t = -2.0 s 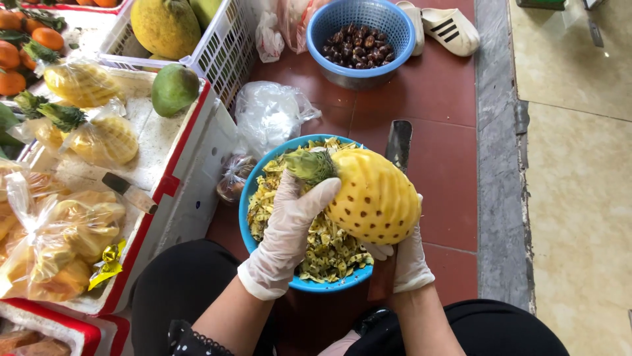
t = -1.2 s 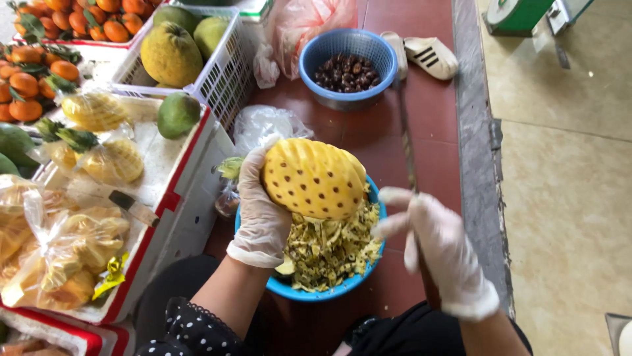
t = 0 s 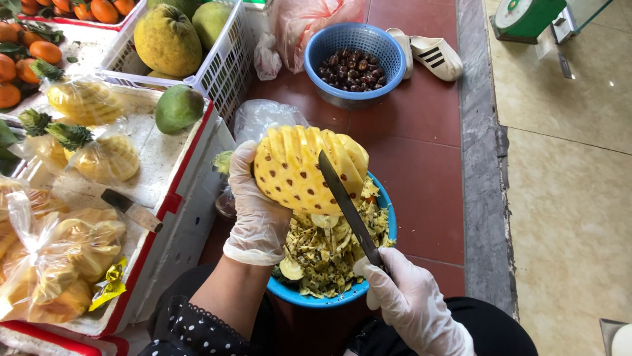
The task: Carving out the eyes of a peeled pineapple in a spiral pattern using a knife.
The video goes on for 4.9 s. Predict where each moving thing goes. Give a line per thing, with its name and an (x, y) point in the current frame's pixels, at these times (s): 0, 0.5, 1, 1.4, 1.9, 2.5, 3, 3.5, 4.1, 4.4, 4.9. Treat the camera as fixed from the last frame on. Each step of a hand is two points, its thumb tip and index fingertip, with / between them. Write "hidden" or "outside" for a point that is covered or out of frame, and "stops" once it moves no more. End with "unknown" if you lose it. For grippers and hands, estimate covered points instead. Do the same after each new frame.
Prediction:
peeled yellow pineapple: (309, 169) (310, 175) (316, 175) (329, 175) (319, 166) (318, 168) (324, 170) stops
long dark-bladed knife: (357, 223) (382, 233) (378, 219) (399, 197) (350, 219) (346, 217) (345, 213) (356, 226) (367, 216) (367, 216) (367, 207)
left hand: (252, 147)/(275, 134) (254, 146)/(272, 132) (267, 146)/(287, 140) (274, 149)/(292, 141) (271, 146)/(287, 136) (270, 145)/(284, 132) (274, 149)/(286, 129) (269, 146)/(280, 123) (270, 138)/(279, 116) (274, 140)/(283, 117) (280, 140)/(289, 119)
right hand: (369, 266)/(360, 273) (404, 262)/(355, 300) (398, 244)/(351, 285) (416, 223)/(360, 257) (357, 256)/(358, 270) (352, 254)/(356, 270) (350, 248)/(350, 263) (364, 252)/(338, 263) (381, 241)/(341, 277) (379, 240)/(338, 275) (379, 236)/(337, 271)

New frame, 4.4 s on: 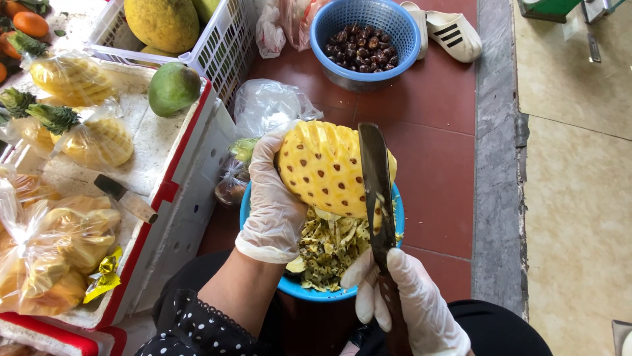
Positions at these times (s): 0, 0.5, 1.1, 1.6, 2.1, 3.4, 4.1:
peeled yellow pineapple: (335, 168) (336, 163) (340, 165) (333, 156) (331, 158) (335, 159) (341, 163)
long dark-bladed knife: (381, 218) (381, 209) (398, 205) (348, 228) (349, 220) (386, 220) (371, 214)
left hand: (276, 129)/(286, 102) (283, 130)/(294, 104) (295, 136)/(307, 116) (291, 132)/(305, 114) (288, 130)/(300, 110) (278, 125)/(288, 102) (289, 123)/(297, 103)
right hand: (395, 248)/(346, 281) (396, 244)/(345, 278) (415, 229)/(358, 270) (357, 269)/(359, 275) (354, 257)/(355, 263) (395, 248)/(348, 279) (381, 239)/(337, 274)

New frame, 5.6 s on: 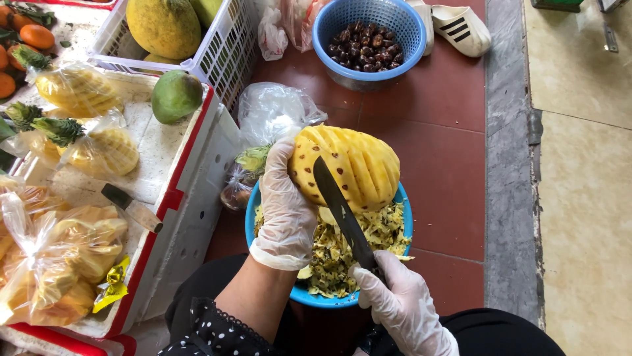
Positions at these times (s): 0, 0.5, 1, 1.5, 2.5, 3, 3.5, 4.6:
peeled yellow pineapple: (344, 168) (345, 167) (355, 165) (345, 170) (353, 178) (348, 172) (347, 170) (354, 172)
long dark-bladed knife: (351, 227) (347, 217) (354, 199) (373, 228) (369, 217) (407, 210) (344, 220) (342, 212)
left hand: (294, 139)/(289, 131) (289, 140)/(296, 124) (300, 142)/(303, 118) (288, 142)/(295, 130) (299, 149)/(305, 130) (303, 148)/(296, 129) (292, 147)/(294, 130) (304, 149)/(306, 125)
right hand: (356, 267)/(361, 282) (351, 257)/(353, 273) (357, 242)/(340, 262) (389, 259)/(342, 295) (381, 243)/(336, 283) (411, 250)/(360, 275) (348, 261)/(347, 274) (350, 256)/(338, 260)

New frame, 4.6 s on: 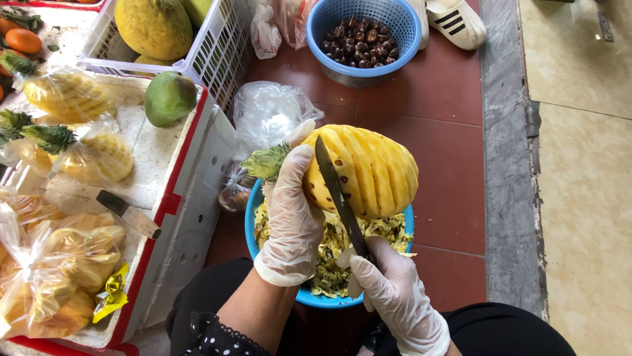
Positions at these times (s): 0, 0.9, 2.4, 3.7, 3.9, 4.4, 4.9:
peeled yellow pineapple: (358, 171) (355, 174) (346, 171) (339, 167) (338, 168) (340, 166) (345, 174)
long dark-bladed knife: (346, 212) (370, 228) (377, 233) (348, 220) (347, 219) (348, 211) (376, 225)
left hand: (306, 150)/(307, 124) (302, 149)/(303, 133) (320, 154)/(304, 119) (302, 150)/(293, 118) (302, 151)/(292, 120) (312, 159)/(293, 115) (311, 153)/(298, 117)
right hand: (356, 257)/(343, 261) (391, 258)/(344, 299) (394, 269)/(352, 302) (356, 264)/(352, 278) (353, 262)/(359, 279) (353, 253)/(345, 269) (390, 256)/(343, 293)

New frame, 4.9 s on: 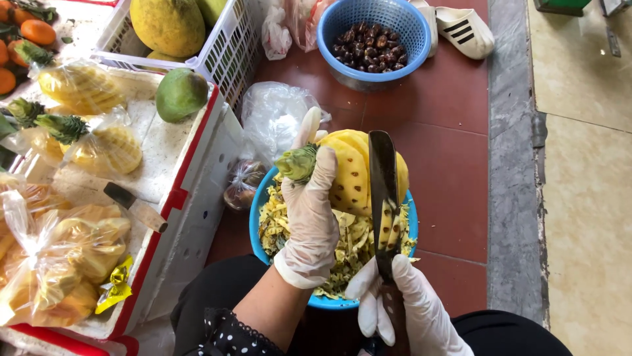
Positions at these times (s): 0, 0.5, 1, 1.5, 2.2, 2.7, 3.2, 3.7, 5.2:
peeled yellow pineapple: (358, 173) (361, 176) (366, 177) (360, 174) (364, 172) (369, 165) (366, 171) stops
long dark-bladed knife: (386, 225) (380, 227) (382, 215) (414, 222) (361, 230) (357, 202) (385, 228) (376, 232) (392, 217)
left hand: (328, 150)/(313, 116) (326, 147)/(319, 117) (339, 155)/(326, 118) (328, 146)/(323, 124) (310, 141)/(337, 137) (326, 148)/(312, 130) (320, 147)/(312, 138) (320, 150)/(313, 139) (335, 156)/(319, 139)
right hand: (399, 256)/(350, 291) (397, 255)/(351, 293) (397, 246)/(348, 285) (413, 254)/(373, 279) (362, 266)/(372, 284) (359, 244)/(351, 258) (396, 260)/(358, 290) (392, 260)/(355, 293) (402, 249)/(358, 272)

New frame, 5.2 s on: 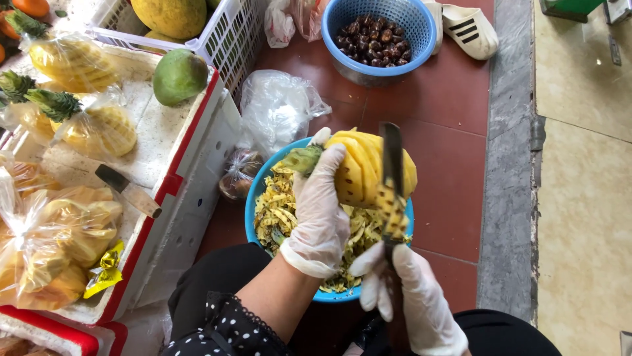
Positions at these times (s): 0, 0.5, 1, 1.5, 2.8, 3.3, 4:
peeled yellow pineapple: (366, 169) (368, 167) (368, 167) (365, 167) (379, 179) (370, 171) (369, 170)
long dark-bladed knife: (394, 216) (374, 227) (370, 223) (393, 225) (393, 213) (389, 238) (388, 234)
left hand: (340, 150)/(323, 132) (321, 136)/(332, 133) (325, 146)/(320, 132) (318, 145)/(312, 130) (326, 143)/(334, 139) (319, 142)/(325, 138) (318, 144)/(323, 139)
right hand: (404, 248)/(357, 270) (371, 263)/(376, 278) (369, 259)/(371, 275) (405, 261)/(361, 288) (409, 245)/(365, 274) (390, 282)/(386, 282) (388, 276)/(386, 276)

